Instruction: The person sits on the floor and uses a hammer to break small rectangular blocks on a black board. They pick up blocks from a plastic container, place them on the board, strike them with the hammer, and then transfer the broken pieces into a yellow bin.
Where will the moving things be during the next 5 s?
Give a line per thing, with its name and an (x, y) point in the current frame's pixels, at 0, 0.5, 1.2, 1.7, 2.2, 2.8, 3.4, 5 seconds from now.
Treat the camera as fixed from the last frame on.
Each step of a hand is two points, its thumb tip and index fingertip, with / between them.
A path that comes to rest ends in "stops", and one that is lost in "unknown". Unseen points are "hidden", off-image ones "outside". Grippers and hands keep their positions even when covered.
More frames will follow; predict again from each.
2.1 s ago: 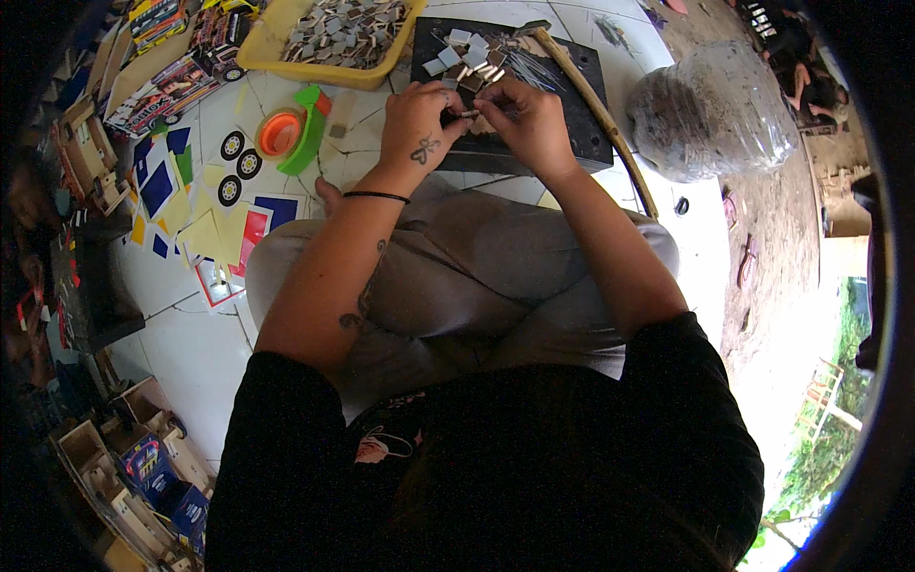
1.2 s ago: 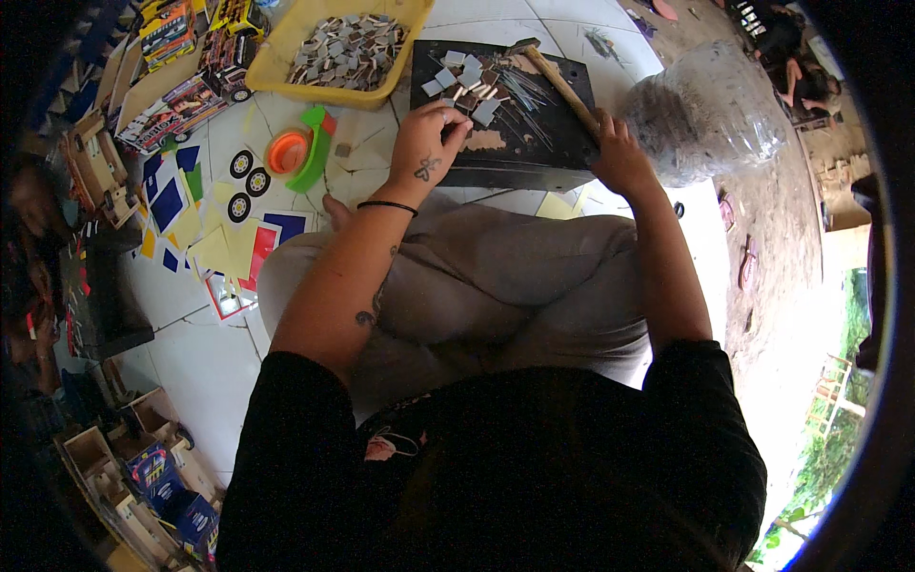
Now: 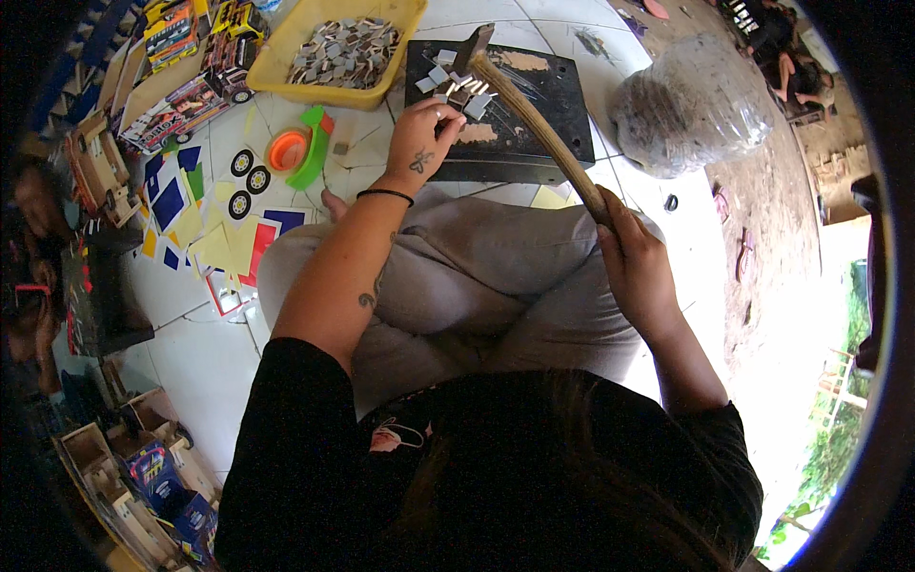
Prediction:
wooden-handled hammer: (538, 123) (547, 135) (534, 160) (535, 140) (530, 143) (532, 138) (570, 93) (576, 105)
small grey square block: (449, 114) (455, 114) (459, 120) (460, 118) (459, 118) (459, 118) (345, 39) hidden
left hand: (463, 120)/(457, 121) (466, 119)/(459, 120) (463, 121)/(457, 124) (465, 121)/(457, 123) (463, 121)/(457, 124) (463, 121)/(457, 123) (359, 40)/(349, 42) (462, 135)/(455, 122)
right hand: (600, 229)/(599, 189) (608, 233)/(600, 186) (600, 249)/(591, 196) (602, 251)/(596, 195) (597, 246)/(589, 193) (600, 233)/(594, 184) (602, 150)/(608, 130) (481, 106)/(486, 102)

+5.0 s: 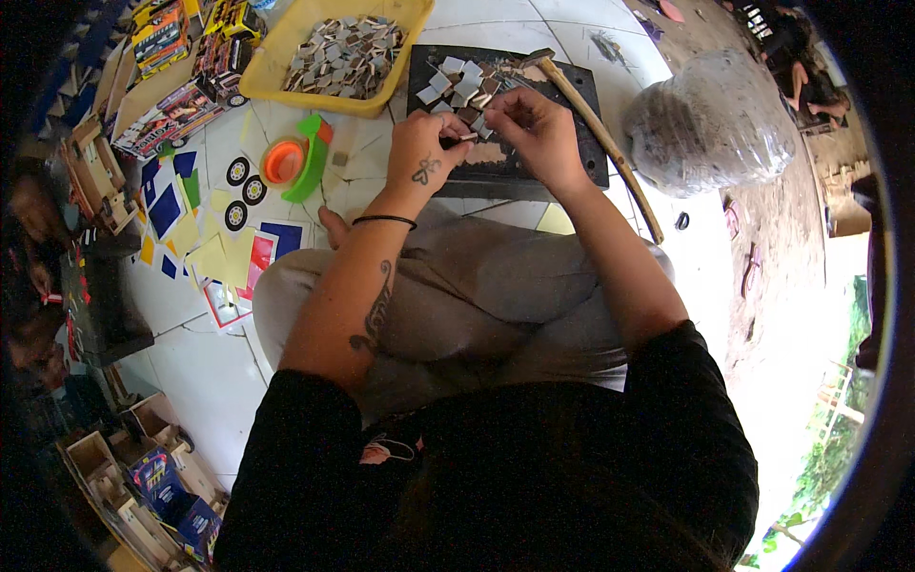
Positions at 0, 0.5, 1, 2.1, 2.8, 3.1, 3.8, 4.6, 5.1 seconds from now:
wooden-handled hammer: (596, 126) (596, 126) (596, 126) (606, 100) (567, 166) (565, 178) (565, 173) (571, 164) (565, 176)
left hand: (468, 145)/(461, 132) (470, 138)/(459, 127) (471, 137)/(460, 128) (475, 125)/(468, 125) stops
right hand: (489, 116)/(495, 111) (479, 115)/(486, 113) (478, 117)/(484, 110) (641, 160)/(641, 134) (622, 279)/(624, 235) (624, 280)/(624, 238) (620, 278)/(618, 232) (620, 286)/(621, 238) (616, 286)/(616, 239)

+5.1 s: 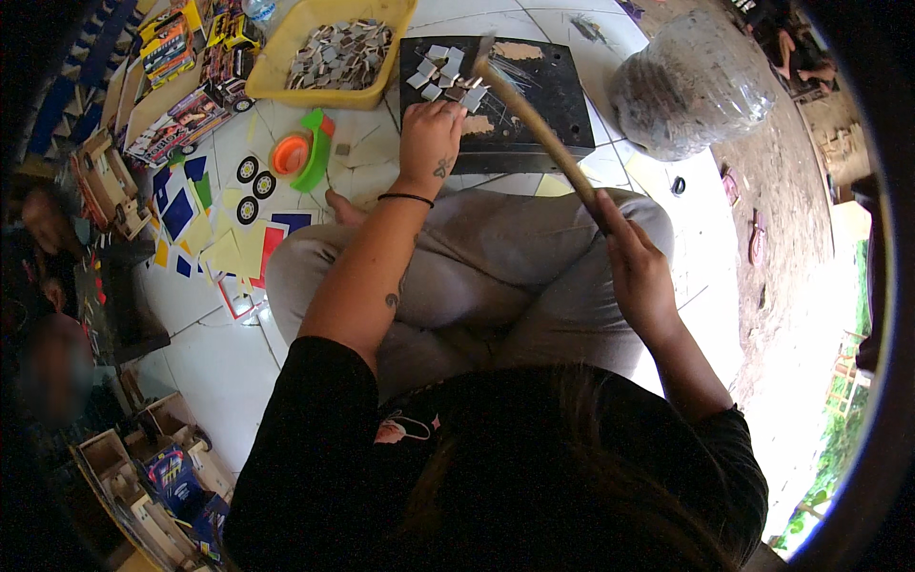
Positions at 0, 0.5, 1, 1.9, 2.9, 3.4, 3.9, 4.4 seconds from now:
wooden-handled hammer: (540, 129) (535, 145) (571, 81) (579, 94) (579, 94) (579, 94) (579, 94) (561, 75)
small grey square block: (457, 107) (458, 107) (366, 68) hidden hidden hidden hidden hidden
left hand: (464, 110)/(458, 113) (465, 112)/(459, 114) (374, 62)/(363, 68) (457, 121)/(453, 110) (466, 124)/(461, 114) (468, 124)/(461, 114) (473, 112)/(467, 108) (471, 109)/(465, 110)
right hand: (610, 239)/(602, 190) (609, 237)/(600, 188) (617, 134)/(623, 118) (517, 90)/(527, 94) (475, 101)/(477, 96) (472, 106)/(475, 101) (531, 97)/(534, 65) (617, 140)/(611, 120)

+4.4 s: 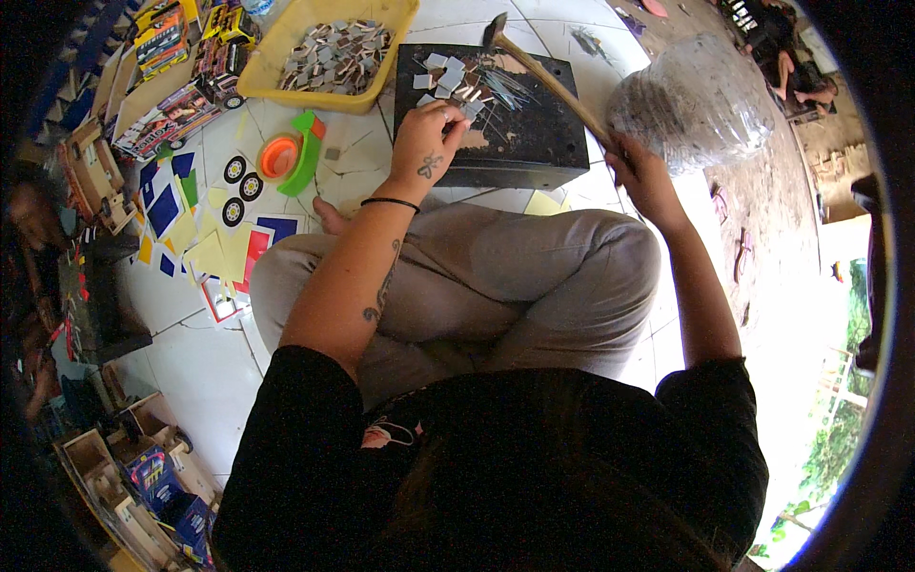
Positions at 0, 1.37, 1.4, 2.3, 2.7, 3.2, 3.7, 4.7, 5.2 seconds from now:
wooden-handled hammer: (560, 92) (578, 112) (587, 109) (589, 119) (589, 119) (589, 119) (589, 119) (577, 104) (530, 142)
small grey square block: (455, 120) (452, 127) (452, 127) (466, 114) (478, 139) (474, 138) (483, 127) (450, 114) (449, 112)
left hand: (466, 122)/(461, 122) (466, 127)/(461, 126) (465, 125)/(460, 124) (474, 125)/(463, 115) (481, 114)/(498, 125) (483, 115)/(495, 136) (486, 119)/(488, 151) (456, 116)/(452, 112) (457, 116)/(450, 118)
right hand: (612, 161)/(607, 140) (623, 207)/(626, 163) (626, 195)/(629, 158) (474, 110)/(477, 99) (500, 97)/(494, 94) (501, 100)/(492, 103) (505, 101)/(497, 111) (624, 175)/(624, 149) (599, 253)/(592, 199)

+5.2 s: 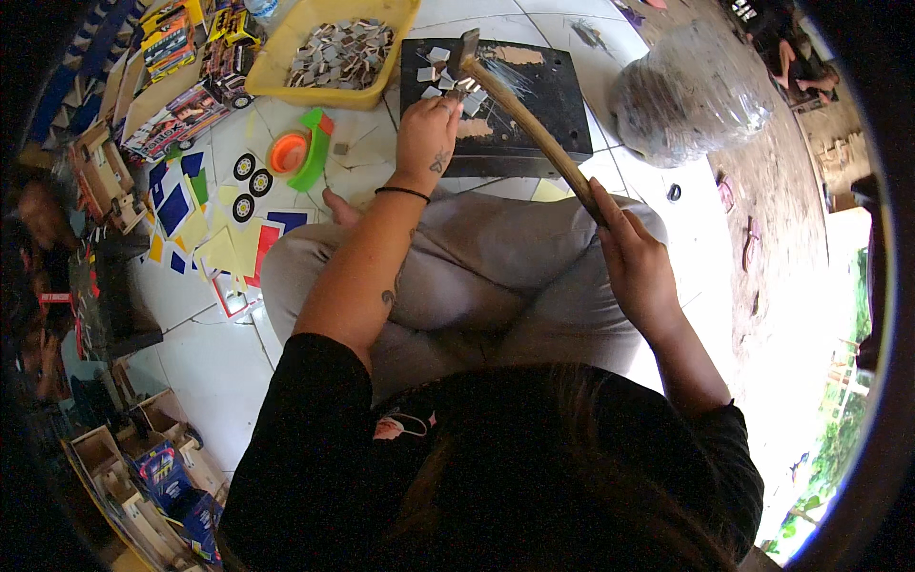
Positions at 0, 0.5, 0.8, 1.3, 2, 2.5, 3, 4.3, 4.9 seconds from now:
wooden-handled hammer: (532, 126) (533, 131) (530, 139) (537, 138) (573, 84) (586, 100) (586, 100) (586, 100) (584, 78)
small grey square block: hidden hidden hidden hidden (430, 97) (431, 99) (454, 108) stops
left hand: (461, 107)/(454, 109) (462, 111)/(454, 105) (462, 109)/(455, 108) (460, 111)/(453, 110) (409, 78)/(387, 69) (434, 105)/(424, 96) (462, 115)/(459, 107) (462, 109)/(457, 103) (465, 105)/(460, 103)
right hand: (604, 234)/(595, 180) (604, 234)/(596, 181) (600, 235)/(594, 181) (604, 225)/(600, 175) (577, 122)/(579, 97) (478, 103)/(483, 100) (484, 98)/(482, 93) (466, 101)/(469, 90) (613, 137)/(617, 116)

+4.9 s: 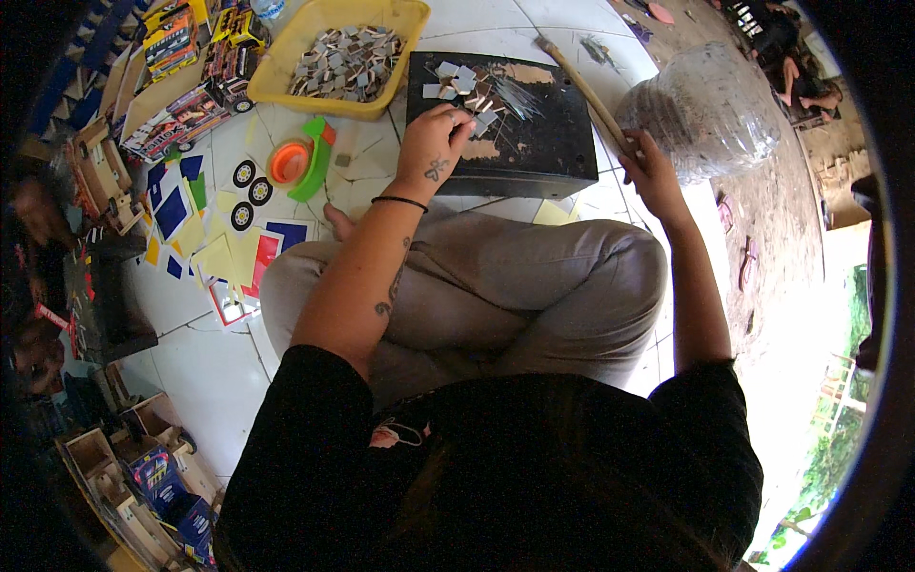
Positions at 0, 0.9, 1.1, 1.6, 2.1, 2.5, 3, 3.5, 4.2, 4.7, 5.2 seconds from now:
wooden-handled hammer: (593, 100) (539, 157) (538, 156) (541, 154) (547, 147) (547, 148) (551, 147) (574, 123) (573, 101) (598, 134) (598, 134)
small grey square block: hidden hidden hidden hidden (429, 91) (429, 91) (429, 91) (429, 91) (429, 91) (415, 120) (464, 136)
left hand: (472, 124)/(468, 121) (471, 125)/(467, 124) (471, 126)/(466, 125) (471, 126)/(465, 125) (474, 126)/(469, 125) (478, 131)/(469, 133) (477, 131)/(468, 130) (476, 133)/(467, 130) (436, 96)/(419, 66) (433, 120)/(430, 113) (464, 145)/(461, 132)
right hand: (619, 162)/(624, 140) (589, 233)/(589, 190) (588, 232)/(588, 192) (592, 226)/(592, 186) (595, 223)/(590, 175) (593, 236)/(590, 184) (595, 242)/(591, 191) (612, 202)/(613, 170) (559, 128)/(563, 104) (531, 102)/(538, 99) (501, 111)/(501, 101)

